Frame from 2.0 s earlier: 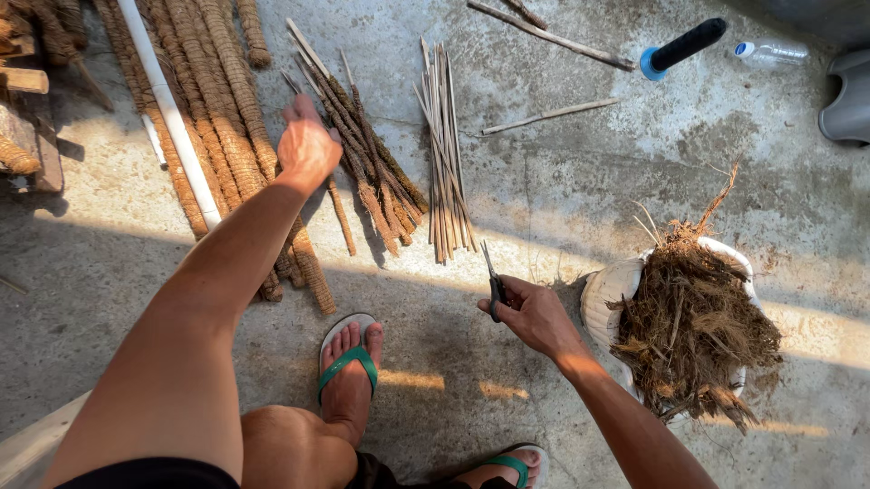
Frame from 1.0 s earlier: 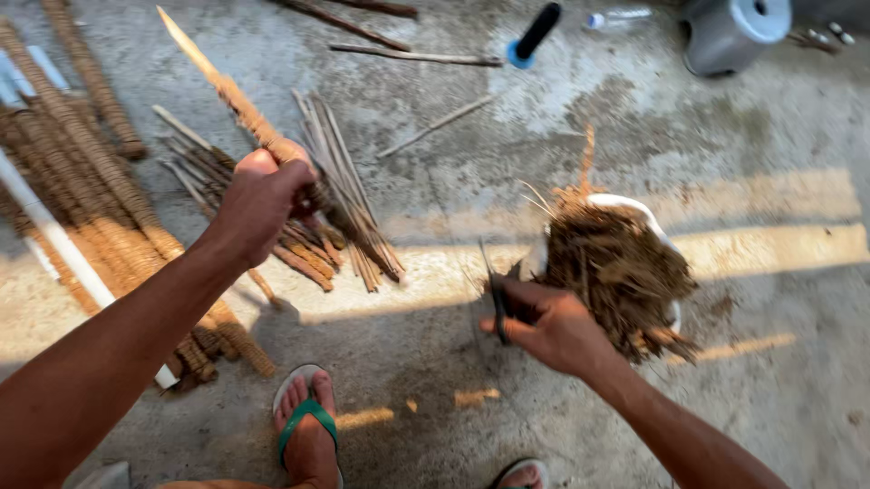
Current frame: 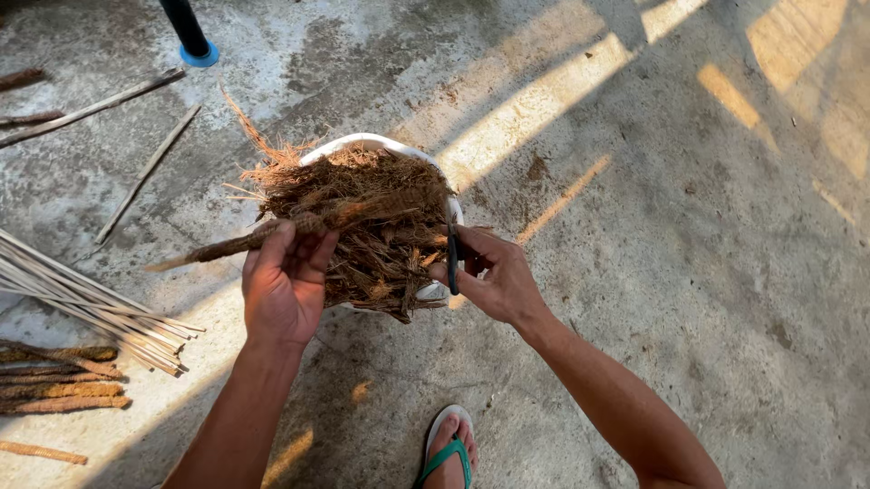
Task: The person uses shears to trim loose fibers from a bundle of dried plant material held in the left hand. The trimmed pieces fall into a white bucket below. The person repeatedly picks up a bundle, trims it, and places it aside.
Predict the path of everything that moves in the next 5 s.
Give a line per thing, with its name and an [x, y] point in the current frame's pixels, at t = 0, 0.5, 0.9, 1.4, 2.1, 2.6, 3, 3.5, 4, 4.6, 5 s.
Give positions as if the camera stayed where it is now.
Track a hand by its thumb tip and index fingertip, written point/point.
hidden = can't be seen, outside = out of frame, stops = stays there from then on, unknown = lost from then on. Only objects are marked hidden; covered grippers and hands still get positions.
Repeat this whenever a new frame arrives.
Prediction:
black-handled scissors: [451, 247] [436, 245] [439, 236] [441, 236] [434, 232] [442, 221] [437, 222] [404, 244] [411, 235] [411, 235] [406, 241]
fiber-wrapped pointed stake: [299, 227] [297, 235] [283, 241] [267, 243] [266, 246] [264, 244] [261, 243] [248, 257] [263, 262] [288, 283] [287, 283]
left hand: [284, 228]/[293, 230] [281, 233]/[287, 237] [278, 235]/[284, 237] [276, 235]/[274, 244] [271, 234]/[267, 247] [271, 232]/[268, 244] [272, 231]/[275, 245] [292, 234]/[298, 240] [312, 240]/[308, 244] [345, 255]/[327, 243] [343, 254]/[328, 242]
right hand: [435, 272]/[446, 239] [420, 279]/[436, 226] [431, 268]/[445, 220] [434, 266]/[439, 235] [428, 270]/[441, 218] [439, 254]/[451, 217] [432, 249]/[436, 221] [402, 279]/[414, 226] [407, 265]/[417, 234] [413, 266]/[421, 232] [406, 270]/[413, 236]

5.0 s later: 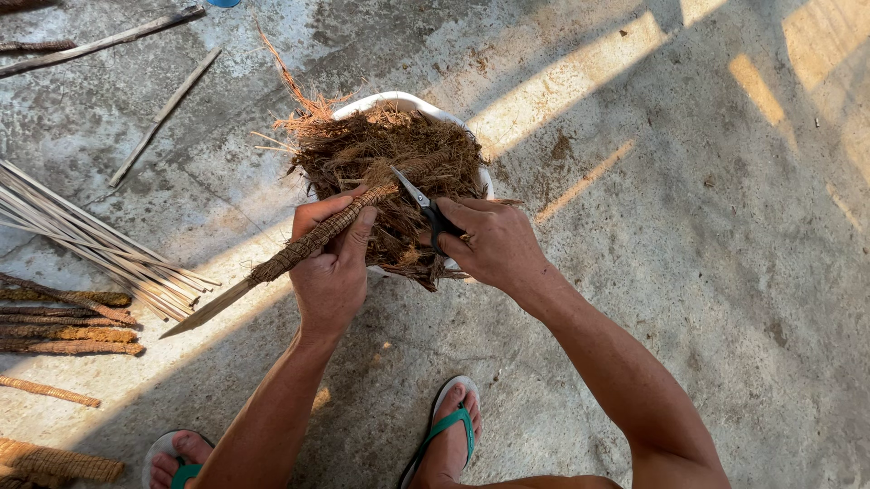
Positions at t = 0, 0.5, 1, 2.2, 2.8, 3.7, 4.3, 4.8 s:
black-handled scissors: [430, 211] [419, 215] [425, 212] [431, 208] [426, 206] [429, 203] [457, 174] [462, 170]
fiber-wrapped pointed stake: [307, 244] [337, 257] [346, 268] [341, 258] [327, 250] [322, 240] [303, 224] [308, 227]
left hand: [368, 219]/[353, 205] [385, 218]/[365, 208] [391, 222]/[377, 209] [388, 225]/[383, 215] [374, 216]/[362, 210] [368, 215]/[356, 211] [337, 210]/[327, 200] [342, 217]/[333, 206]
right hand: [429, 241]/[437, 207] [425, 258]/[436, 205] [445, 252]/[441, 206] [441, 244]/[443, 193] [437, 244]/[440, 191] [439, 229]/[438, 191] [453, 211]/[477, 172] [456, 209]/[478, 174]

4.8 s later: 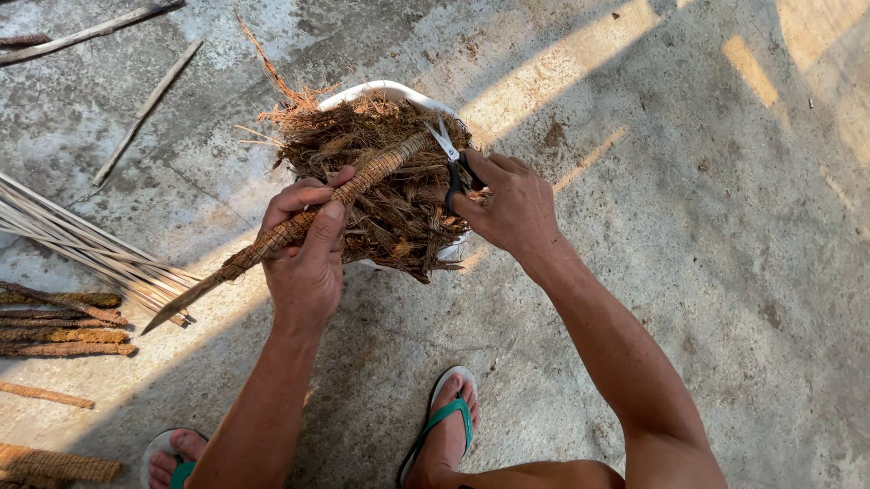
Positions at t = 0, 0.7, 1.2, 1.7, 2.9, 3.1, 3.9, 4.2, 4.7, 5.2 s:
black-handled scissors: [455, 162] [418, 191] [409, 202] [414, 197] [404, 199] [411, 195] [409, 199] [416, 194] [405, 203] [413, 189]
fiber-wrapped pointed stake: [299, 223] [292, 219] [295, 219] [306, 229] [304, 227] [307, 234] [311, 229] [316, 240] stops
left hand: [334, 212]/[324, 200] [326, 198]/[323, 179] [319, 197]/[328, 194] [321, 201]/[338, 176] [318, 194]/[334, 178] [322, 196]/[342, 187] [309, 195]/[342, 182] [346, 199]/[355, 184] [347, 197]/[358, 181] [353, 200]/[362, 185]
right hand: [450, 201]/[471, 166] [422, 229]/[434, 187] [418, 237]/[426, 186] [421, 224]/[424, 185] [413, 233]/[424, 180] [419, 221]/[426, 184] [415, 234]/[427, 184] [426, 222]/[432, 181] [421, 239]/[420, 187] [429, 222]/[431, 177]

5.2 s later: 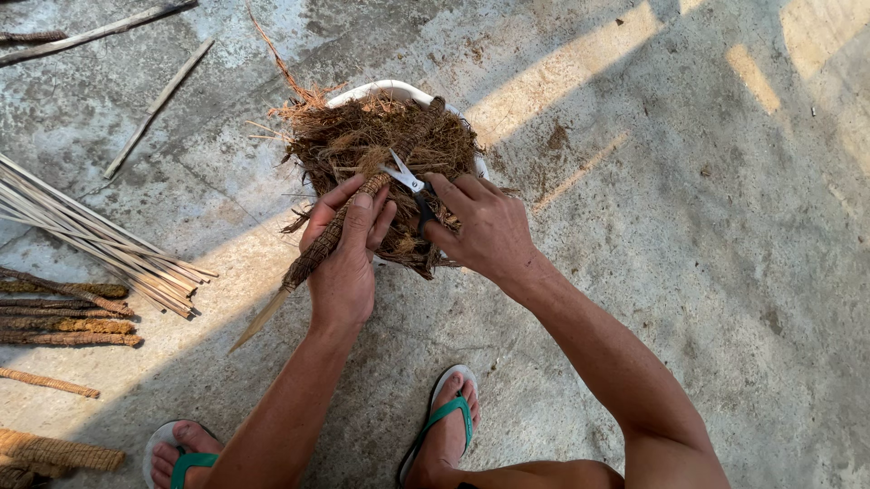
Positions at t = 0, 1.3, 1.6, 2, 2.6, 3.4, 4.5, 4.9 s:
black-handled scissors: [419, 192] [467, 159] [487, 149] [479, 150] [478, 152] [449, 176] [468, 167] [465, 170]
fiber-wrapped pointed stake: [329, 236] [325, 231] [314, 211] [312, 210] [311, 214] [328, 239] [348, 254] [348, 255]
left hand: [360, 200]/[369, 186] [366, 211]/[366, 192] [339, 200]/[340, 181] [335, 200]/[338, 179] [342, 207]/[342, 188] [370, 216]/[372, 197] [385, 237]/[396, 231] [384, 240]/[396, 233]
right hand: [435, 223]/[436, 179] [475, 188]/[477, 161] [467, 187]/[495, 150] [462, 190]/[484, 152] [470, 194]/[494, 147] [453, 210]/[462, 166] [458, 209]/[478, 171] [469, 207]/[478, 174]

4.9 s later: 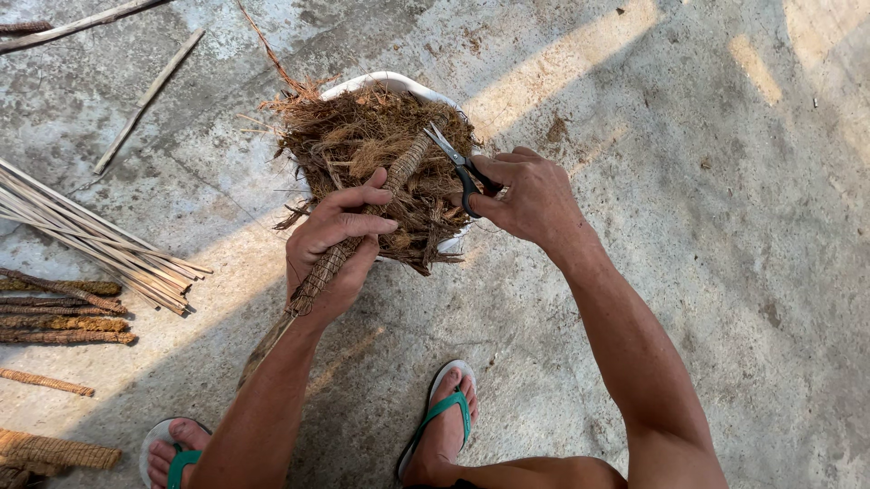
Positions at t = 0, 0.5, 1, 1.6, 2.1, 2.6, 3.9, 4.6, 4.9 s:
black-handled scissors: [461, 164] [459, 165] [460, 167] [428, 192] [430, 189] [430, 192] [458, 164] [438, 183] [446, 180]
fiber-wrapped pointed stake: [343, 251] [342, 250] [340, 248] [342, 237] [338, 237] [335, 252] [300, 177] [389, 207] [393, 222]
left hand: [380, 236]/[391, 229] [381, 234]/[393, 227] [381, 232]/[392, 225] [381, 220]/[380, 204] [375, 215]/[363, 211] [379, 216]/[376, 221] [361, 198]/[345, 161] [376, 200]/[381, 160] [385, 208]/[389, 172]
right hand: [465, 202]/[475, 169] [457, 205]/[475, 166] [464, 202]/[473, 175] [433, 236]/[445, 182] [435, 228]/[446, 180] [444, 231]/[449, 181] [447, 206]/[456, 172] [447, 219]/[440, 163] [456, 203]/[452, 168]

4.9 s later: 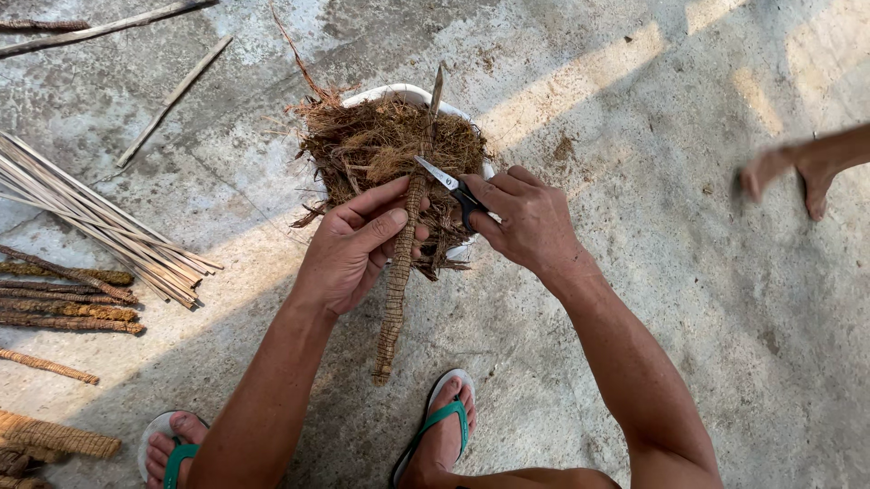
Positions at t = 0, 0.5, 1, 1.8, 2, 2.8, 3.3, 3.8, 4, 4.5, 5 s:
black-handled scissors: [458, 192] [455, 194] [459, 196] [453, 198] [449, 199] [430, 217] [426, 220] [426, 223] [419, 238] [413, 247] [458, 180]
fiber-wrapped pointed stake: [406, 228] [401, 236] [393, 241] [389, 234] [385, 236] [379, 222] [381, 221] [377, 220] [377, 216] [374, 214] [386, 216]
left hand: [400, 214]/[405, 181] [402, 214]/[405, 182] [402, 214]/[403, 181] [399, 209]/[404, 181] [387, 204]/[404, 180] [370, 195]/[391, 168] [369, 196]/[394, 172] [361, 187]/[390, 170] [364, 186]/[391, 167] [359, 189]/[383, 166] [386, 202]/[390, 171]
right hand: [467, 214]/[465, 180] [465, 221]/[467, 184] [462, 222]/[465, 187] [454, 225]/[461, 188] [458, 224]/[458, 190] [441, 247]/[436, 203] [436, 237]/[434, 206] [438, 245]/[429, 209] [418, 275]/[420, 222] [424, 266]/[415, 234] [456, 215]/[472, 173]

